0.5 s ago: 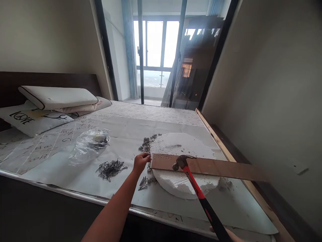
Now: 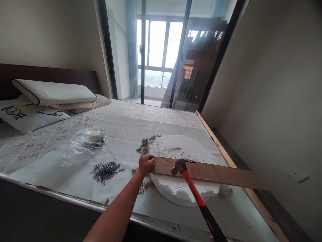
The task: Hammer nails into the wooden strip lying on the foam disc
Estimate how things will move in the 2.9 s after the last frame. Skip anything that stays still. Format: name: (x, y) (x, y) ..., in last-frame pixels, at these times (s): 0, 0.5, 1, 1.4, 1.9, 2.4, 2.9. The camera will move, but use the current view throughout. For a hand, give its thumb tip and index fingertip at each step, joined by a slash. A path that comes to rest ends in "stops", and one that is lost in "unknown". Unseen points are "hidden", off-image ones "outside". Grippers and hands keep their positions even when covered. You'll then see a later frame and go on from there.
red and black claw hammer: hidden (193, 181) (174, 173) (174, 172) (179, 163) (176, 170) (176, 173)

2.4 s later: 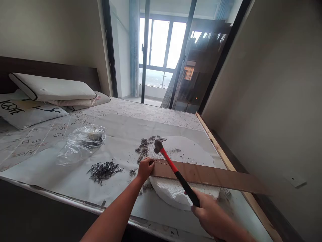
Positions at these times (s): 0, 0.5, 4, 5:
red and black claw hammer: (177, 172) (177, 176) (197, 186) (176, 174)
right hand: (197, 207)/(185, 196) (198, 211)/(185, 201) (215, 235)/(202, 213) (197, 206)/(187, 197)

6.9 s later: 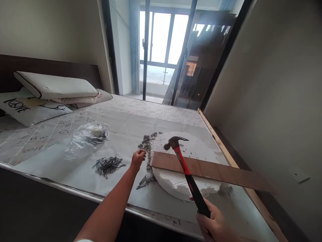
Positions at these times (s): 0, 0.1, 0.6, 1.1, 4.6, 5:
red and black claw hammer: (188, 175) (193, 180) (201, 197) hidden (180, 173) (195, 180)
small metal nail: hidden hidden hidden (145, 166) (161, 160) hidden
left hand: (145, 153)/(146, 153) (143, 158)/(144, 159) (141, 180)/(143, 178) (143, 171)/(145, 167) (156, 152)/(158, 150) (142, 163)/(144, 162)
right hand: (196, 214)/(190, 198) (200, 221)/(194, 206) (209, 235)/(198, 220) unknown

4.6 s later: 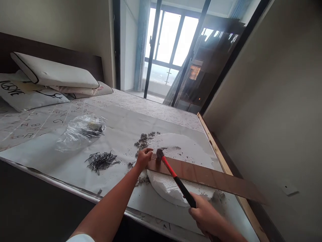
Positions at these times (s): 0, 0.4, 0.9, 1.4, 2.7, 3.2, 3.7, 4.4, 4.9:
red and black claw hammer: (176, 177) (190, 186) (194, 193) (197, 200) hidden hidden (194, 185) (189, 164) (179, 178)
left hand: (152, 153)/(154, 151) (137, 163)/(139, 163) (137, 182)/(136, 182) (137, 179)/(138, 178) (164, 154)/(164, 157) (164, 155)/(163, 159) (163, 157)/(162, 160) (161, 159)/(162, 161) (154, 152)/(156, 151)
right hand: (193, 209)/(183, 198) (201, 234)/(192, 215) unknown

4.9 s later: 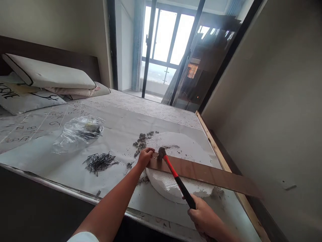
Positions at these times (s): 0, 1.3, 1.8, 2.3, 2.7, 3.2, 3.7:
red and black claw hammer: (177, 177) (198, 199) (198, 199) (197, 197) (197, 196) (196, 194) (191, 172)
small metal nail: hidden hidden (142, 152) (163, 154) (163, 155) stops
left hand: (151, 153)/(154, 151) (135, 177)/(134, 176) (144, 151)/(143, 152) (165, 154)/(163, 159) (165, 154)/(163, 157) stops
right hand: (191, 214)/(181, 200) outside/(192, 228) outside/(192, 224) (207, 241)/(194, 225) (206, 241)/(194, 225) (206, 238)/(195, 223) (212, 215)/(197, 195)

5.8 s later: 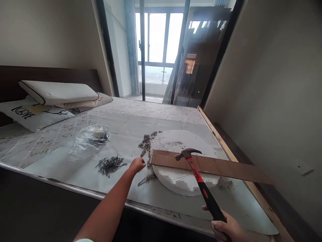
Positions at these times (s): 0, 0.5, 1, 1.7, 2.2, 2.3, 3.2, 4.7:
red and black claw hammer: (201, 182) (203, 186) (203, 187) (203, 185) (203, 185) (204, 185) (203, 185) (190, 165)
small metal nail: hidden hidden (143, 157) (168, 152) (169, 153) (169, 153) (169, 153) (167, 155)
left hand: (145, 165)/(144, 167) (144, 180)/(140, 179) (144, 157)/(145, 157) (170, 151)/(170, 154) (170, 151)/(170, 154) (171, 151)/(171, 154) (170, 152)/(171, 153) (167, 157)/(169, 158)
right hand: (212, 219)/(202, 211) (214, 224)/(203, 215) (212, 225)/(202, 211) (212, 223)/(199, 209) (214, 221)/(202, 209) (214, 222)/(203, 209) (214, 220)/(203, 210) (203, 199)/(195, 187)

